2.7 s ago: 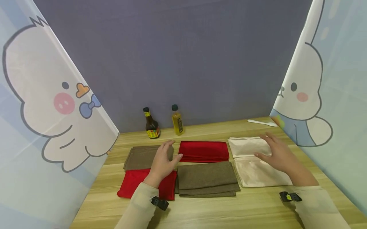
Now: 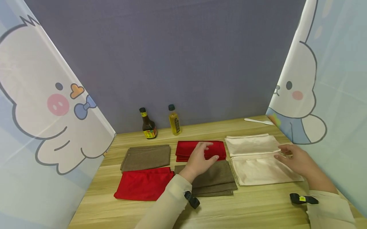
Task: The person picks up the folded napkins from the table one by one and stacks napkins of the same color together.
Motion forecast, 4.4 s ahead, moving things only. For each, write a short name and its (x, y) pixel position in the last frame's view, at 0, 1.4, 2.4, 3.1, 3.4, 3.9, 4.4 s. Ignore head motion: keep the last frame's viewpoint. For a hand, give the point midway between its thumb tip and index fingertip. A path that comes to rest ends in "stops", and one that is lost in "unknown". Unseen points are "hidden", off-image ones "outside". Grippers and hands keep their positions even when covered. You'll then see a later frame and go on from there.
left hand: (217, 152) (232, 162) (237, 164) (237, 165) (237, 165) (237, 164) (238, 162)
right hand: (281, 155) (287, 158) (286, 160) (287, 161) (286, 162) (286, 159) (289, 154)

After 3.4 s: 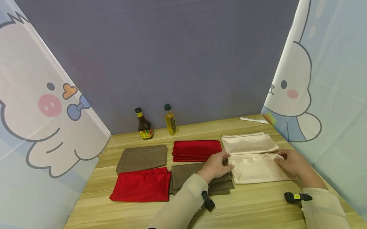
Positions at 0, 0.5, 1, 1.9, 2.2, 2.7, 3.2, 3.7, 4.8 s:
folded cream napkin: (260, 168) (260, 167) (259, 165) (259, 163) (258, 160) (258, 160) (258, 160) (257, 158) (254, 149)
left hand: (234, 164) (234, 163) (234, 161) (236, 160) (236, 156) (234, 150) (239, 157) (237, 157) (233, 151)
right hand: (281, 161) (281, 157) (284, 152) (285, 149) (284, 149) (281, 148) (283, 147) (284, 147) (281, 139)

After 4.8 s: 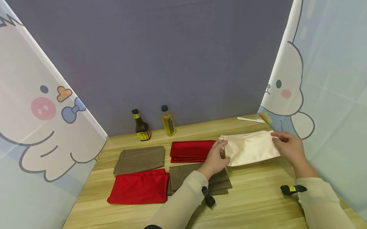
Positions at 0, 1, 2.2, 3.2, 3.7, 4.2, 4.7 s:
folded cream napkin: (251, 149) (248, 144) (246, 144) (246, 144) (246, 145) (246, 145) (250, 145)
right hand: (278, 138) (275, 132) (268, 134) (271, 138) (268, 140) (269, 139) (267, 133)

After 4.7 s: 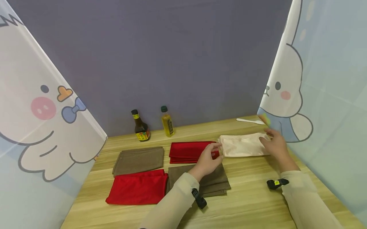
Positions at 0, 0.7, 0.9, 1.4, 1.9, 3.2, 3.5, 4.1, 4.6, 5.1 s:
left hand: (225, 153) (201, 164) (193, 167) (172, 167) (170, 171) (174, 176) (175, 178) (177, 180) stops
right hand: (266, 134) (238, 143) (232, 146) (223, 156) (221, 164) (221, 169) (222, 171) (221, 172) stops

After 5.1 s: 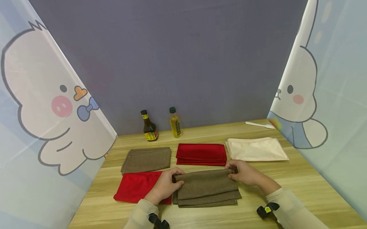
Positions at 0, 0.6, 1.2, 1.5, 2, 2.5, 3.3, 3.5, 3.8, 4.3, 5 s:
folded brown napkin: (207, 188) (207, 184) (207, 182) (206, 181) (205, 176) (205, 172) (203, 168) (203, 168) (202, 167) (198, 163) (187, 157)
left hand: (184, 182) (184, 176) (183, 175) (182, 174) (180, 170) (180, 169) (179, 171) (180, 171) (180, 170) (175, 166) (163, 159)
right hand: (229, 178) (229, 174) (227, 170) (226, 167) (226, 164) (225, 163) (226, 165) (226, 165) (225, 165) (220, 162) (210, 158)

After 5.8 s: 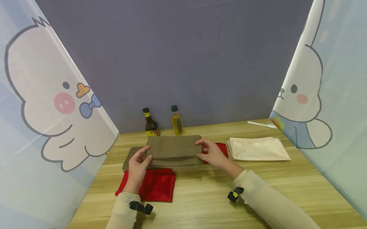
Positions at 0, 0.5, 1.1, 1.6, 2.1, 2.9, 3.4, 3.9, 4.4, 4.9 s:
folded brown napkin: (174, 151) (168, 150) (163, 150) (160, 152) (158, 152) (153, 152) (151, 153) (148, 155) stops
left hand: (148, 153) (143, 153) (137, 154) (133, 156) (130, 156) (126, 154) (124, 155) (121, 156) (121, 157) (122, 160)
right hand: (196, 152) (189, 150) (183, 150) (179, 151) (176, 152) (172, 151) (168, 151) (164, 153) stops

